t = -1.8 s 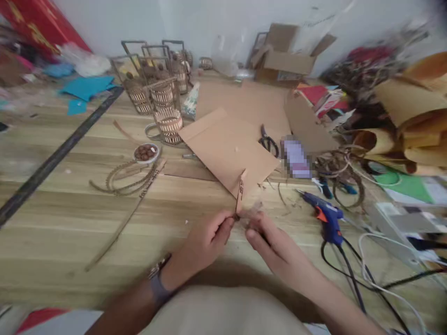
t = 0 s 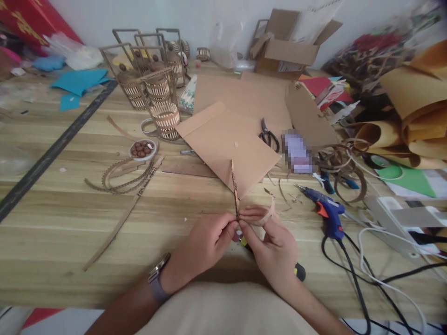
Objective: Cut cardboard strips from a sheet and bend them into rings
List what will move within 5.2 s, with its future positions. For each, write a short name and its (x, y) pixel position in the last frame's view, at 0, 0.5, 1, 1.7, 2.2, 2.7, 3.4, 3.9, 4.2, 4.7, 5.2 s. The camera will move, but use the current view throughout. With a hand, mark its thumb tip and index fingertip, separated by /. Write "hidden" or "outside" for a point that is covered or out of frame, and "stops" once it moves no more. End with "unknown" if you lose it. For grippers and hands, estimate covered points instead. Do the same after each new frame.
left hand: (236, 224)/(235, 238) (240, 222)/(242, 227) (234, 219)/(237, 232) (235, 225)/(234, 242) (240, 223)/(242, 230) (235, 227)/(235, 239) (235, 222)/(241, 231) (238, 223)/(245, 227) (237, 223)/(240, 233) (239, 225)/(242, 230) (238, 227)/(243, 237)
right hand: (243, 219)/(240, 223) (245, 221)/(239, 220) (241, 222)/(239, 215) (244, 222)/(239, 225) (247, 222)/(242, 224) (247, 224)/(243, 230) (245, 224)/(242, 229) (246, 224)/(241, 226) (246, 221)/(241, 225) (248, 223)/(244, 225) (253, 221)/(247, 222)

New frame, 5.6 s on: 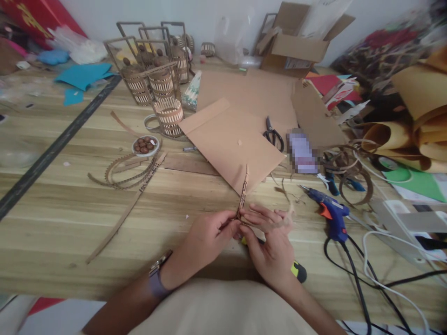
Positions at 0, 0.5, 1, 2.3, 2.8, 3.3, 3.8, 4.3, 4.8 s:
thin corrugated cardboard strip: (240, 210) (241, 214) (225, 207) (236, 214) (236, 214) (238, 214) (239, 213) (242, 210) (232, 205)
black and yellow utility knife: (268, 254) (268, 254) (265, 252) (279, 250) (279, 250) (277, 255) (275, 252) (276, 253) (279, 259)
left hand: (238, 220)/(241, 229) (239, 224)/(242, 232) (230, 203)/(232, 218) (234, 213)/(223, 234) (235, 215)/(229, 234) (237, 218)/(227, 238) (237, 216)/(228, 237) (240, 221)/(232, 240) (232, 211)/(230, 222)
right hand: (245, 221)/(242, 221) (253, 221)/(247, 220) (246, 247)/(251, 235) (252, 236)/(239, 216) (251, 236)/(238, 217) (252, 238)/(237, 220) (252, 237)/(235, 220) (251, 238)/(235, 214) (251, 245)/(247, 228)

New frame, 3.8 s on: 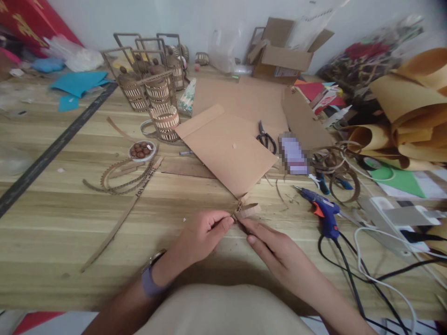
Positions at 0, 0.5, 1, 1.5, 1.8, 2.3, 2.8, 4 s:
thin corrugated cardboard strip: (235, 213) (238, 211) (229, 205) (237, 214) stops
left hand: (233, 217)/(225, 238) (237, 222)/(229, 240) (228, 211)/(227, 223) (233, 221)/(233, 234) (234, 224)/(235, 236) (235, 226)/(237, 234) (240, 225)/(235, 234) (234, 224)/(239, 233)
right hand: (248, 237)/(232, 221) (247, 238)/(231, 215) (248, 246)/(244, 229) (237, 222)/(238, 212) (242, 222)/(239, 225) (242, 221)/(238, 225) (243, 220)/(236, 224) (247, 220)/(239, 221)

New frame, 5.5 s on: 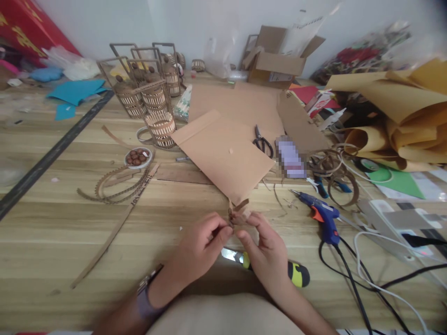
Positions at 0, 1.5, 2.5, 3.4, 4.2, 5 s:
black and yellow utility knife: (267, 266) (271, 259) (269, 267) (262, 257) hidden (265, 262)
left hand: (229, 226)/(226, 239) (225, 224)/(229, 236) (225, 225)/(232, 228) (225, 226)/(232, 235) stops
right hand: (239, 227)/(235, 220) (243, 242)/(229, 223) (247, 239)/(233, 220) (240, 239)/(228, 219) unknown

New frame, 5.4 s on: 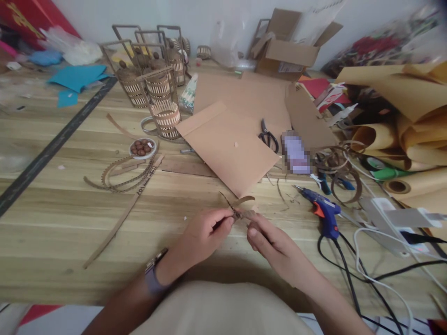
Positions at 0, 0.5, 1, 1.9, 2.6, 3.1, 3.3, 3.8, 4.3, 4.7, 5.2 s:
thin corrugated cardboard strip: (235, 213) (236, 213) (234, 216) (237, 219) (232, 210) (237, 214) (237, 215) (241, 222) (242, 221) (239, 220) (238, 223)
black and yellow utility knife: (269, 252) (272, 258) (270, 257) (277, 267) (267, 253) (265, 259) stops
left hand: (231, 218)/(237, 224) (232, 219)/(238, 226) (233, 218)/(230, 232) (236, 224)/(232, 236) (230, 216)/(231, 222) (233, 219)/(234, 229) (234, 221)/(234, 232) (237, 228)/(241, 238) (242, 226)/(241, 229) (234, 224)/(237, 234) (236, 224)/(239, 231)
right hand: (247, 227)/(233, 215) (253, 222)/(236, 220) (246, 232)/(232, 216) (253, 231)/(234, 219) (246, 242)/(236, 219) (238, 226)/(236, 213) (241, 223)/(235, 218) (247, 226)/(242, 227) (248, 224)/(243, 224) (245, 225)/(240, 225) (246, 228)/(242, 229)

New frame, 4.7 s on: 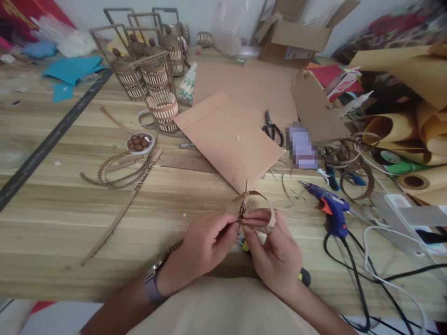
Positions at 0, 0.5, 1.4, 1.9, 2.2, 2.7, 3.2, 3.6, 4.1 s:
thin corrugated cardboard strip: (240, 218) (239, 221) (237, 218) (230, 218) (231, 217) (298, 200) (244, 204) (234, 200) (234, 201)
left hand: (234, 222)/(238, 233) (237, 223)/(240, 230) (231, 216)/(231, 232) (234, 220)/(234, 218) (233, 220)/(235, 217) (233, 218)/(242, 207) (254, 226)/(247, 237) (244, 218)/(234, 219) (244, 220)/(231, 219)
right hand: (247, 224)/(240, 224) (247, 227)/(242, 228) (282, 201)/(286, 195) (322, 192)/(329, 188) (283, 205)/(278, 198) (308, 215)/(310, 204) (253, 228)/(235, 215) (247, 225)/(232, 208) (245, 225)/(237, 219)

